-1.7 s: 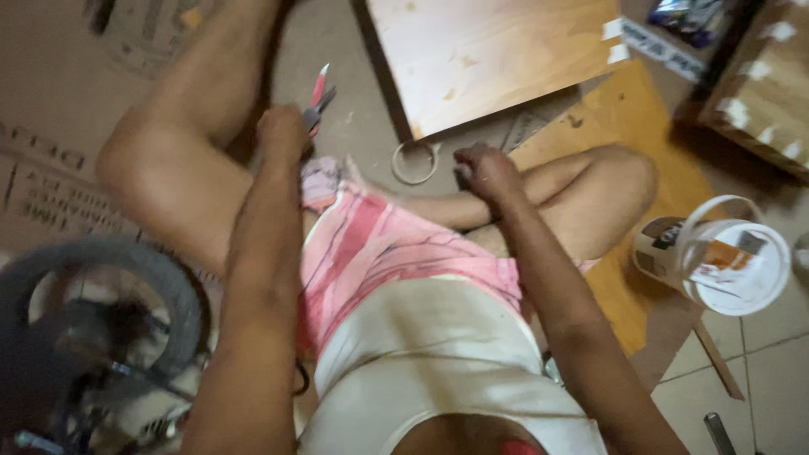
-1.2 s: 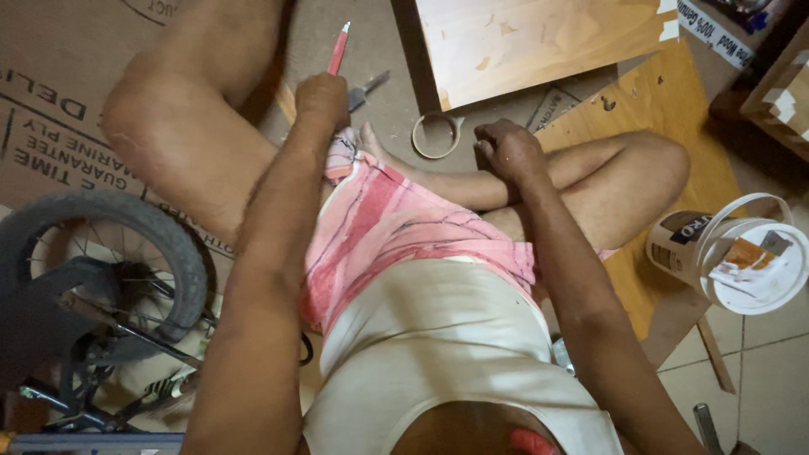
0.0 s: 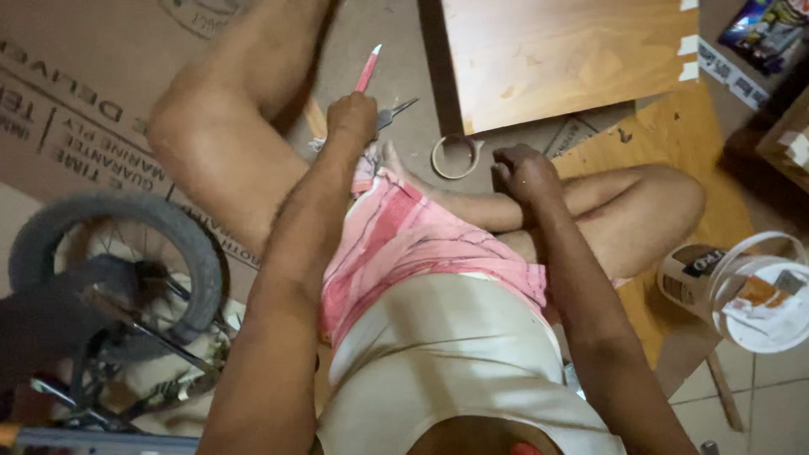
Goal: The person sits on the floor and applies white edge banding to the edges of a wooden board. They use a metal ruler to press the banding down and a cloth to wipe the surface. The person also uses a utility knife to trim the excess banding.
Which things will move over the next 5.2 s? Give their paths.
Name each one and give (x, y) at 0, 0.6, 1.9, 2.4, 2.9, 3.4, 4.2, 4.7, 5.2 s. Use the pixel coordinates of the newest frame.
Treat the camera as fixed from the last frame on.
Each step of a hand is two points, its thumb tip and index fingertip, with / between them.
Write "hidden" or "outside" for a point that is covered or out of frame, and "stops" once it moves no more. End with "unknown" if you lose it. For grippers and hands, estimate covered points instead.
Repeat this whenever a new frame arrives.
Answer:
long flat metal file: hidden hidden (639, 81) (640, 100) (652, 104) (646, 109) (610, 112) (611, 128) (615, 120)
left hand: (363, 126)/(362, 117) (367, 88)/(354, 73) (671, 86)/(677, 51) (635, 110)/(650, 82) (614, 93)/(653, 97) (612, 111)/(654, 107) (611, 125)/(637, 112) (577, 132)/(624, 117) (589, 125)/(617, 115)
right hand: (498, 165)/(498, 153) (593, 130)/(584, 124) (706, 113)/(707, 100) (699, 108)/(700, 91) (695, 109)/(695, 93) (689, 103)/(669, 99) (658, 104)/(653, 99) (648, 120)/(649, 116) (668, 122)/(665, 119)

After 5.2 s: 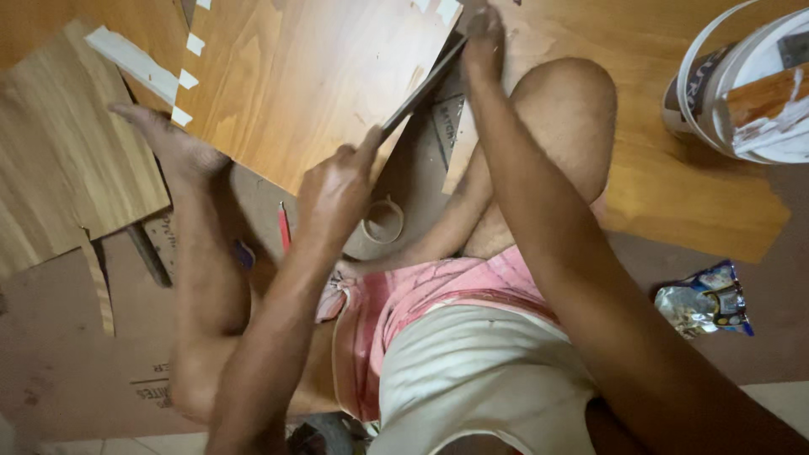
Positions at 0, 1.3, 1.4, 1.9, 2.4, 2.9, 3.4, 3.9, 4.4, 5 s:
long flat metal file: (417, 91) (396, 160) (376, 146) (365, 183) (384, 182) (352, 207) (371, 206) (359, 214) (359, 208) (349, 204)
left hand: (362, 162)/(375, 128) (337, 220)/(349, 180) (317, 220)/(333, 185) (308, 254)/(321, 213) (328, 249)/(336, 212) (297, 297)/(302, 251) (311, 268)/(322, 233) (306, 297)/(303, 253) (302, 280)/(310, 247) (302, 268)/(308, 243)
right hand: (483, 9)/(487, 1) (442, 82)/(454, 68) (432, 90)/(443, 77) (428, 115)/(437, 107) (436, 115)/(444, 103) (410, 138)/(420, 127) (425, 134)/(435, 117) (420, 141)/(430, 124) (418, 136)/(423, 117) (393, 162)/(394, 144)

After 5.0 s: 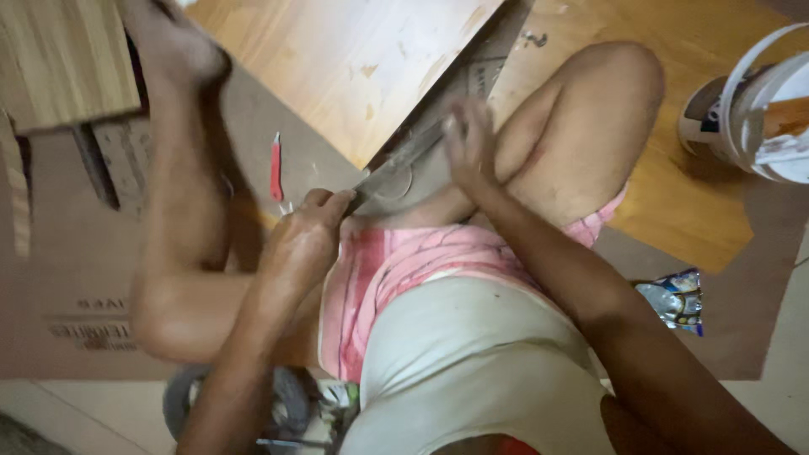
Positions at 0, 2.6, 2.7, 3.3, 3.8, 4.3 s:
long flat metal file: (398, 162) (479, 27) (478, 45) (563, 13) (512, 30) (512, 30)
pink patterned cloth: hidden hidden hidden hidden (315, 247) (438, 191)
left hand: (339, 221)/(350, 195) (447, 72)/(457, 32) (459, 68)/(464, 23) (354, 96)/(340, 65) (312, 250)/(306, 241) (435, 192)/(449, 156)

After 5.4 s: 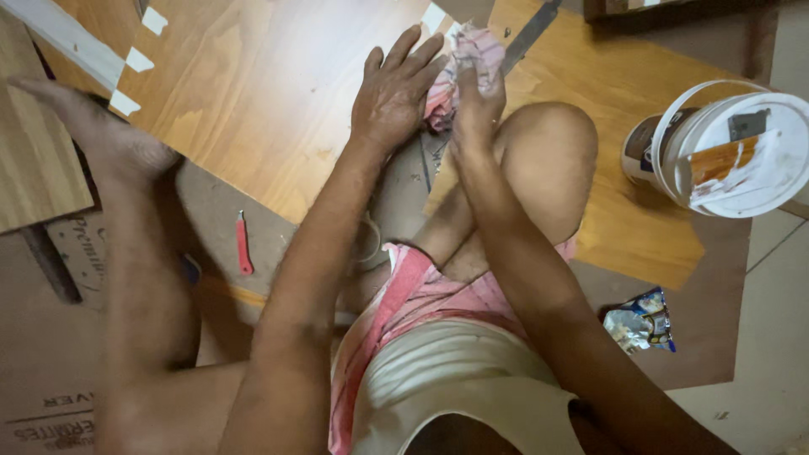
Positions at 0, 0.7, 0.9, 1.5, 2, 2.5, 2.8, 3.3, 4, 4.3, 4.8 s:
wooden box panel with taped edges: (278, 82) (278, 82) (278, 82) (278, 82) (278, 82) (278, 82) (278, 82) (278, 82) (303, 142) (301, 167) (285, 191)
pink patterned cloth: (463, 73) (359, 282) (384, 236) (346, 276) (512, 248) (581, 278) (575, 283) (542, 310) stops
roll of masking tape: (365, 238) (365, 238) (365, 238) (365, 238) (365, 238) (365, 238) (365, 238) (365, 238) (365, 238) (365, 238) (410, 176)
left hand: (429, 86)/(441, 64) (415, 80)/(428, 69) (409, 89)/(417, 76) (313, 222)/(291, 206) (317, 212)/(306, 198) (319, 216)/(284, 203) (316, 216)/(283, 200) (306, 210)/(276, 194) (265, 195)/(248, 174) (218, 156)/(205, 155) (408, 222)/(404, 218)
right hand: (464, 72)/(475, 52) (351, 285)/(332, 267) (389, 229)/(376, 211) (365, 270)/(350, 250) (594, 155)/(594, 125) (610, 220)/(614, 205) (610, 234)/(613, 228) (552, 146)/(566, 114) (449, 61)/(449, 56) (443, 144)/(452, 133) (429, 156)/(436, 138)

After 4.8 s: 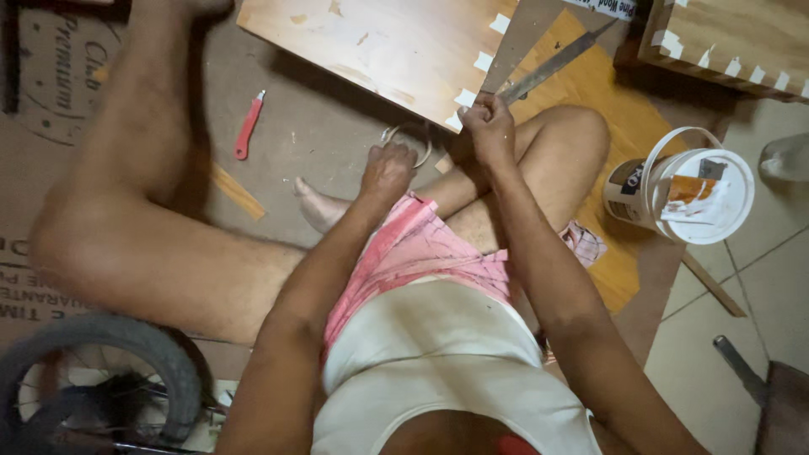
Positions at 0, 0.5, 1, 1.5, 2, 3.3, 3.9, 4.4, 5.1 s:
roll of masking tape: (407, 143) (398, 159) (417, 165) (424, 133) (433, 145) (422, 150) (436, 140) (438, 139) (438, 147)
left hand: (414, 166)/(412, 162) (399, 190)/(396, 177) (416, 175)/(412, 157) (433, 127)/(426, 127) (437, 131)/(438, 134) (425, 155)/(420, 128) (448, 129)/(442, 136) (444, 122)/(443, 122) (439, 127)/(440, 136)
right hand: (463, 108)/(472, 96) (437, 153)/(433, 134) (430, 156)/(433, 151) (443, 112)/(446, 105) (449, 99)/(475, 72) (442, 140)/(447, 140) (458, 113)/(466, 111) (457, 98)/(480, 78) (440, 121)/(440, 103)

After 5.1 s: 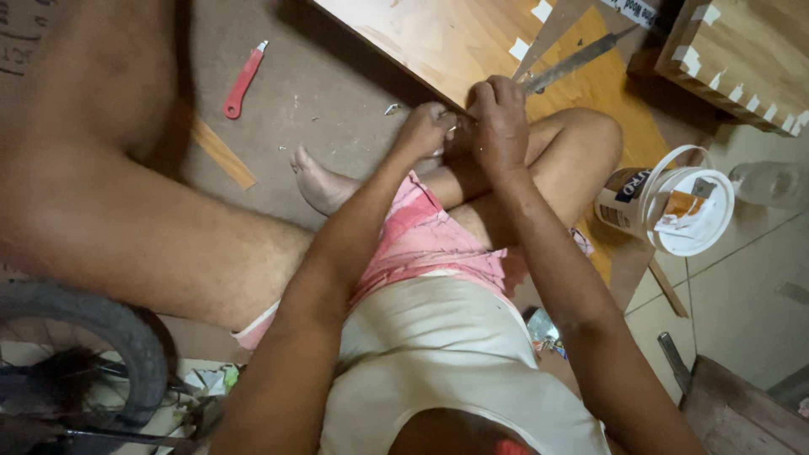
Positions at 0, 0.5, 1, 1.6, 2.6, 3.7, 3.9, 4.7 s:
roll of masking tape: (442, 136) (429, 123) (438, 124) (431, 116) (425, 139) (408, 113) (401, 98) (406, 114)
left hand: (451, 116)/(449, 126) (433, 114)/(436, 108) (445, 130)/(434, 91) (440, 108)/(438, 109) (426, 104)/(427, 109) (409, 115)/(402, 81) (411, 97)/(400, 83) (412, 82)/(413, 93)
right hand: (467, 114)/(473, 95) (468, 108)/(474, 101) (452, 115)/(459, 111) (451, 83)/(487, 61) (438, 90)/(444, 80) (419, 100)/(426, 94) (422, 83)/(428, 80) (415, 57)/(440, 26)

